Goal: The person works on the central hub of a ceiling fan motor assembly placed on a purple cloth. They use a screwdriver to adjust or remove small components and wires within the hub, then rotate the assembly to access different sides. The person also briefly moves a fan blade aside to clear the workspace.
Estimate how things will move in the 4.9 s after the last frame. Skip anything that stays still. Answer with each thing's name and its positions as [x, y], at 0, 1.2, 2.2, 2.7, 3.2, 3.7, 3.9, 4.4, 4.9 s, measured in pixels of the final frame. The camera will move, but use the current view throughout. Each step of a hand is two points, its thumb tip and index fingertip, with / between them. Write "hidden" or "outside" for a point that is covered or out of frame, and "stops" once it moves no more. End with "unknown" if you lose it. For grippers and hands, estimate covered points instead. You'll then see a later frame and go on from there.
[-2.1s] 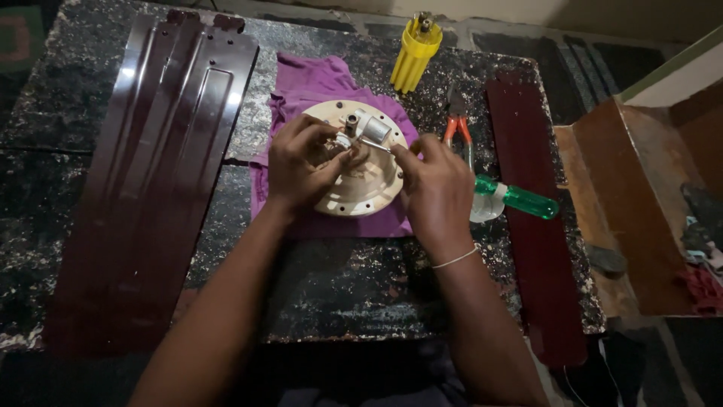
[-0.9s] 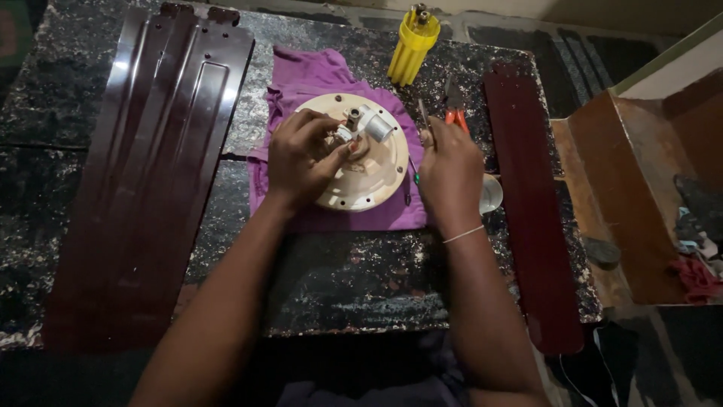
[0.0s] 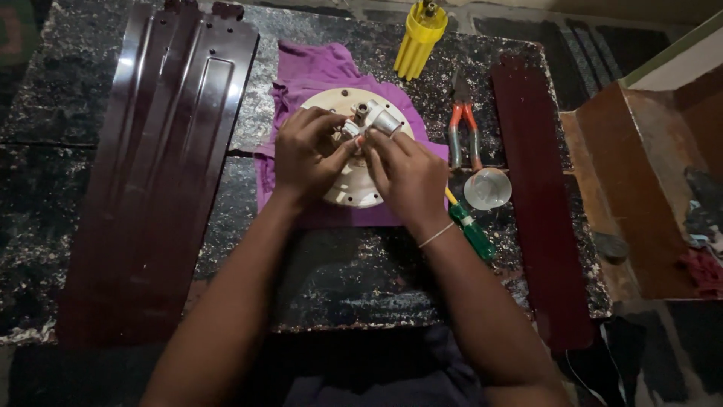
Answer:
left hand: [358, 144]/[344, 122] [360, 143]/[348, 118] [356, 142]/[348, 118] [355, 144]/[349, 119] [346, 150]/[348, 114] [346, 151]/[348, 121] [347, 150]/[350, 119] [356, 137]/[350, 104] [359, 130]/[352, 99]
right hand: [367, 148]/[371, 133] [368, 143]/[373, 133] [366, 154]/[375, 136] [399, 143]/[400, 141] [423, 186]/[421, 176] [405, 157]/[412, 120] [388, 160]/[397, 111] [400, 139]/[416, 123] [407, 136]/[418, 115]

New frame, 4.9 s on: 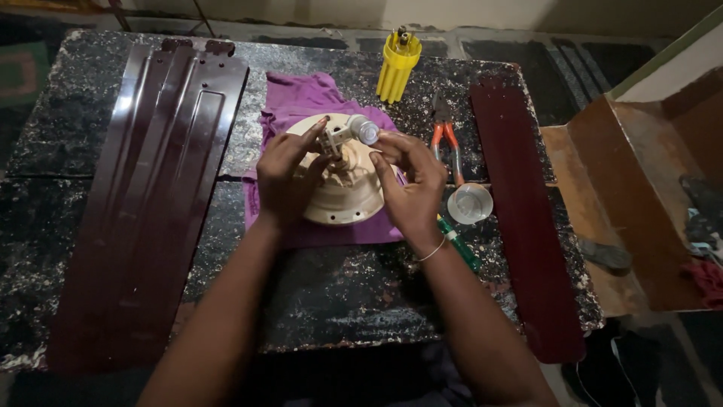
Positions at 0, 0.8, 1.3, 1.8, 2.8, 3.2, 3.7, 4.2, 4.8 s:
cream ceiling fan motor assembly: [337, 168] [342, 166] [340, 165] [342, 168] [330, 167] [328, 167] [331, 167] [331, 165] [318, 173]
left hand: [333, 153]/[324, 125] [328, 145]/[319, 119] [323, 138]/[316, 113] [332, 139]/[324, 110] [199, 127]/[195, 98] [264, 139]/[275, 123] [273, 142]/[276, 129] [285, 150]/[279, 136] [133, 246]/[63, 238]
right hand: [374, 156]/[382, 136] [373, 158]/[381, 129] [375, 159]/[374, 124] [367, 156]/[378, 124] [382, 152]/[386, 122] [390, 147]/[391, 127] [370, 152]/[383, 116] [367, 146]/[381, 115] [355, 151]/[374, 117]

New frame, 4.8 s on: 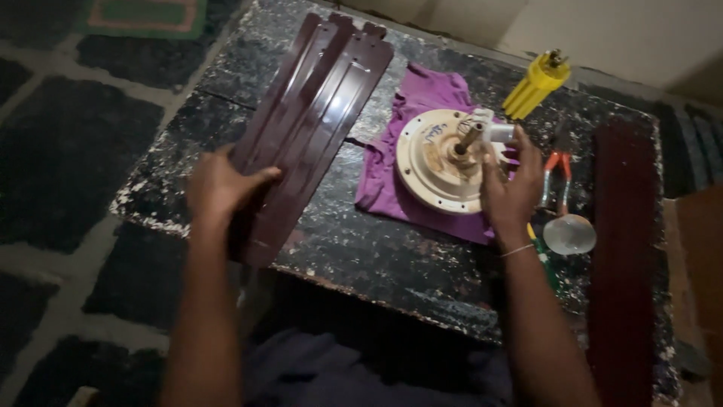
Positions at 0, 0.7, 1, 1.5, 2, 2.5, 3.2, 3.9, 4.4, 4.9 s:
cream ceiling fan motor assembly: [448, 161] [462, 155] [471, 150] [411, 158] [472, 162] stops
glossy maroon fan blade: [282, 133] [331, 117] [305, 149] [266, 177] hidden hidden [324, 132] stops
glossy maroon fan blade: [317, 145] [344, 115] [323, 152] [276, 178] hidden hidden [331, 138] stops
left hand: [272, 171]/[226, 146] [305, 168]/[296, 154] [300, 157]/[276, 136] [254, 209]/[229, 185] [234, 224]/[230, 207] [206, 208]/[211, 201] [298, 239]/[302, 228] [291, 296]/[288, 287] [292, 218]/[287, 214] [301, 285]/[298, 278]
right hand: [486, 151]/[517, 125] [492, 151]/[520, 124] [503, 156]/[527, 126] [454, 157]/[484, 129] [275, 219]/[274, 194] [250, 205]/[252, 194] [369, 217]/[372, 194] [373, 227]/[383, 178] [379, 231]/[387, 186] [380, 231]/[387, 190]

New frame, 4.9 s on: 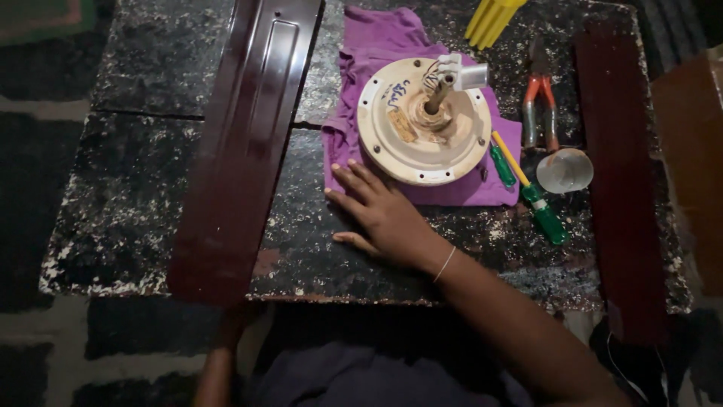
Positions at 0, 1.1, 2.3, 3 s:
left hand: [275, 299]/[271, 291] [378, 56]/[381, 30] [412, 102]/[417, 97] [347, 58]/[339, 48]
right hand: [333, 239]/[327, 189] [525, 149]/[590, 111] [472, 112]/[500, 56] [487, 100]/[521, 55]

